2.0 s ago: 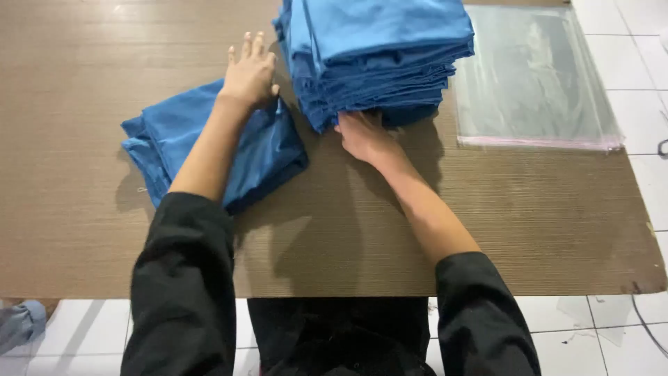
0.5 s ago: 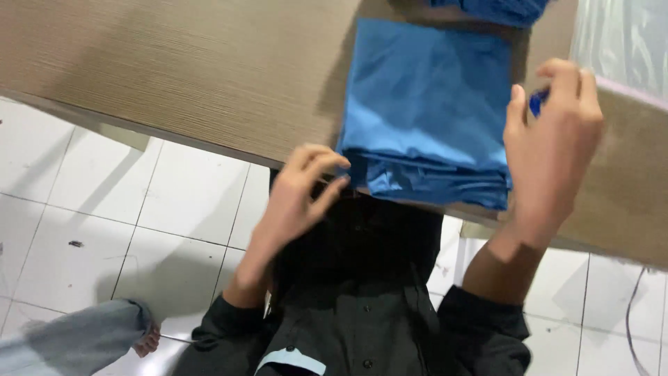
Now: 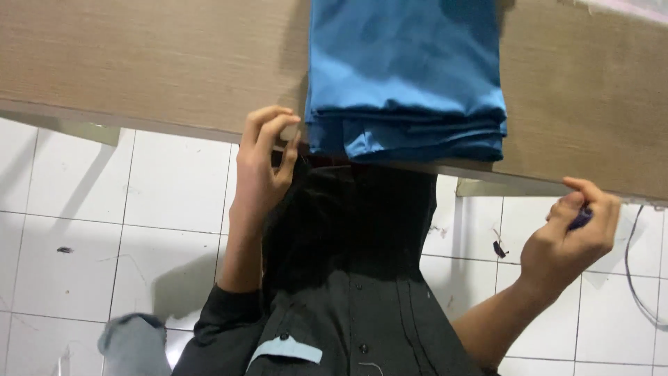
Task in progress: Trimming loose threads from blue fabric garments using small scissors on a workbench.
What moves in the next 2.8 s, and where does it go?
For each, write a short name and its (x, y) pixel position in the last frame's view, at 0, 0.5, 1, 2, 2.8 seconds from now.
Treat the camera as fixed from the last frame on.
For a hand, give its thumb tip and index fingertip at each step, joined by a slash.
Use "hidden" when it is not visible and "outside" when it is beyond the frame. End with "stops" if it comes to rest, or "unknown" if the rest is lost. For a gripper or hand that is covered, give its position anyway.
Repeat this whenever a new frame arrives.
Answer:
folded blue satin garment: (405, 65) (415, 40) (305, 13) outside (316, 42)
blue thread snips: (579, 217) (523, 67) outside outside outside
left hand: (293, 135)/(296, 120) (303, 122)/(352, 79) (200, 77)/(248, 55) outside outside
right hand: (580, 196)/(567, 185) (517, 62)/(517, 34) outside outside outside

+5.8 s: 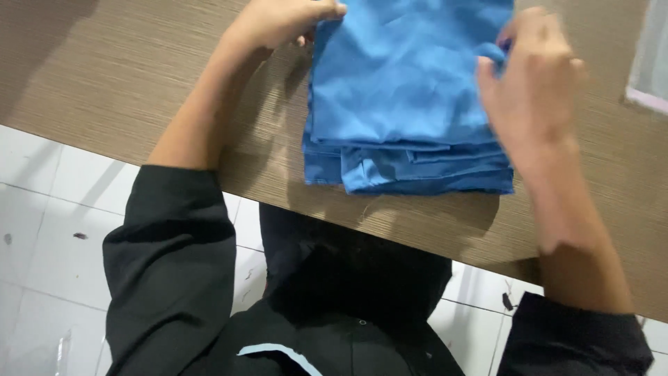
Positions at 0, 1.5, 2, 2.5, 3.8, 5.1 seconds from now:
folded blue satin garment: (409, 84) (414, 48) (388, 65) (387, 72) (401, 86) (404, 81)
blue thread snips: (505, 46) (533, 61) (571, 89) (612, 47) (434, 147) (408, 171)
right hand: (472, 66)/(504, 46) (491, 84)/(509, 58) (561, 46)/(549, 60) (616, 42)/(606, 41) (420, 160)/(435, 136) (399, 172)/(420, 174)

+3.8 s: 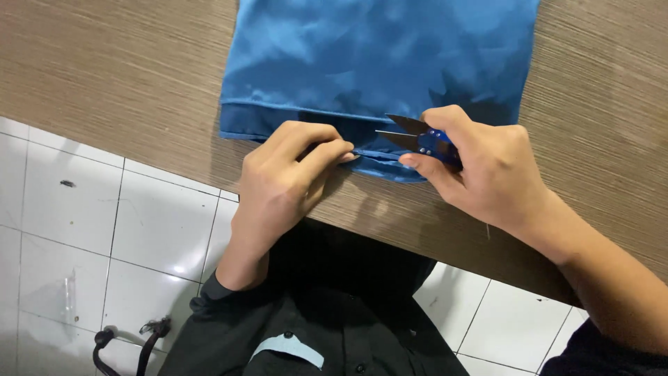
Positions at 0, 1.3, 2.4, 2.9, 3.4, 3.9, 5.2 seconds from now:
blue thread snips: (426, 140) (387, 173) (411, 153) (421, 147) (421, 146) (432, 133) (434, 133)
left hand: (350, 146)/(344, 145) (353, 194)/(343, 190) (358, 166)/(350, 166) (326, 152)/(328, 141) (324, 152)/(324, 142) (333, 149)/(327, 147) (314, 157)/(320, 160)
right hand: (406, 155)/(429, 125) (375, 175)/(402, 177) (400, 163)/(414, 139) (408, 158)/(416, 134) (407, 158)/(416, 132) (420, 147)/(420, 124) (424, 148)/(421, 127)

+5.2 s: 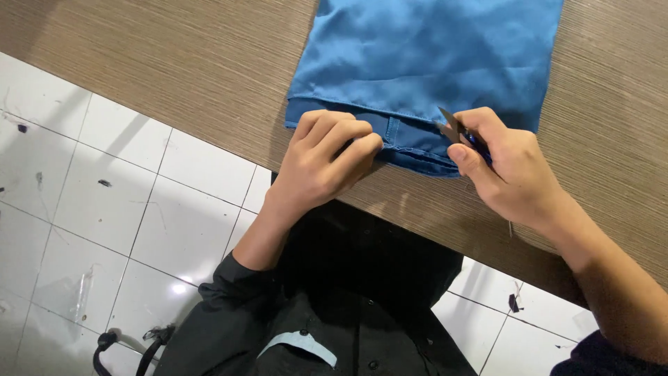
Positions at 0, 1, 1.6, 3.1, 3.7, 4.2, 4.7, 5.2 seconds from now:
folded blue satin garment: (428, 61) (414, 50) (421, 47) (428, 54) stops
blue thread snips: (466, 136) (441, 110) (409, 101) (403, 104) (406, 109) (404, 108) stops
left hand: (371, 137)/(374, 142) (350, 144)/(364, 152) (358, 143)/(363, 148) (357, 147)/(364, 149) (356, 146)/(363, 147) (353, 143)/(363, 147) stops
right hand: (456, 147)/(453, 131) (444, 129)/(429, 109) (410, 121)/(422, 124) (408, 127)/(418, 133) (407, 131)/(413, 140) (402, 126)/(399, 135) (407, 129)/(402, 131) (406, 118)/(405, 127)

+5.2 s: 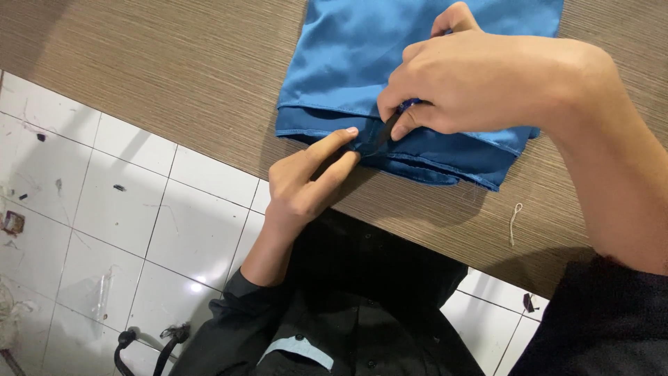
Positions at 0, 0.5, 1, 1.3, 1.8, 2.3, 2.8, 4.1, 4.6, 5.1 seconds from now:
folded blue satin garment: (421, 63) (421, 64) (422, 65) (422, 65) (421, 65) (421, 65) (419, 57) (402, 51) (400, 63) (400, 66)
blue thread snips: (398, 113) (399, 114) (399, 115) (397, 115) (395, 118) (393, 120) (400, 115) (390, 203) (444, 137) (415, 150)
left hand: (342, 154)/(354, 157) (341, 154)/(355, 156) (341, 154)/(355, 157) (343, 155)/(355, 156) (344, 153)/(355, 157) (344, 151)/(354, 157) (347, 149)/(355, 153) (358, 150)/(374, 153) (359, 153)/(374, 157) (363, 158)/(372, 155)
right hand: (398, 128)/(398, 137) (399, 137)/(404, 141) (401, 135)/(415, 142) (399, 133)/(408, 143) (398, 136)/(399, 144) (395, 127)/(395, 147) (388, 152)/(394, 112) (375, 157)/(376, 165) (426, 153)/(442, 130) (409, 161)/(430, 156)

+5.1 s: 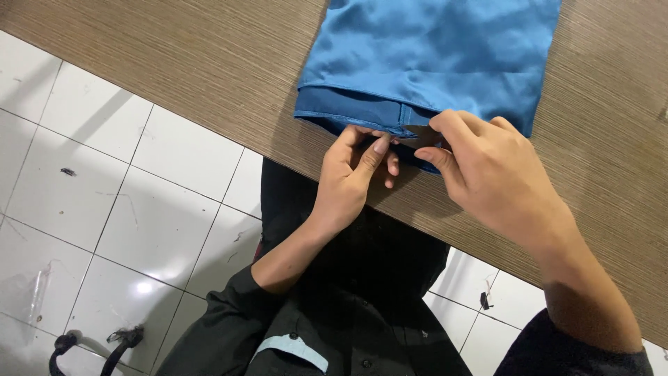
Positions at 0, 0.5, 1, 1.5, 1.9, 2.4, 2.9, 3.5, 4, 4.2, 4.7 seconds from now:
blue thread snips: (430, 137) (419, 136) (414, 135) (411, 135) (409, 134) (409, 135) (412, 134) (407, 134) stops
right hand: (423, 147)/(443, 144) (415, 138)/(436, 143) (411, 140)/(432, 141) (410, 135)/(433, 141) (406, 142)/(425, 140) (409, 136)/(429, 143) (410, 141)/(427, 143) (409, 134)/(424, 141) (406, 137)/(422, 140) (405, 134)/(422, 138) (404, 139)/(423, 139)

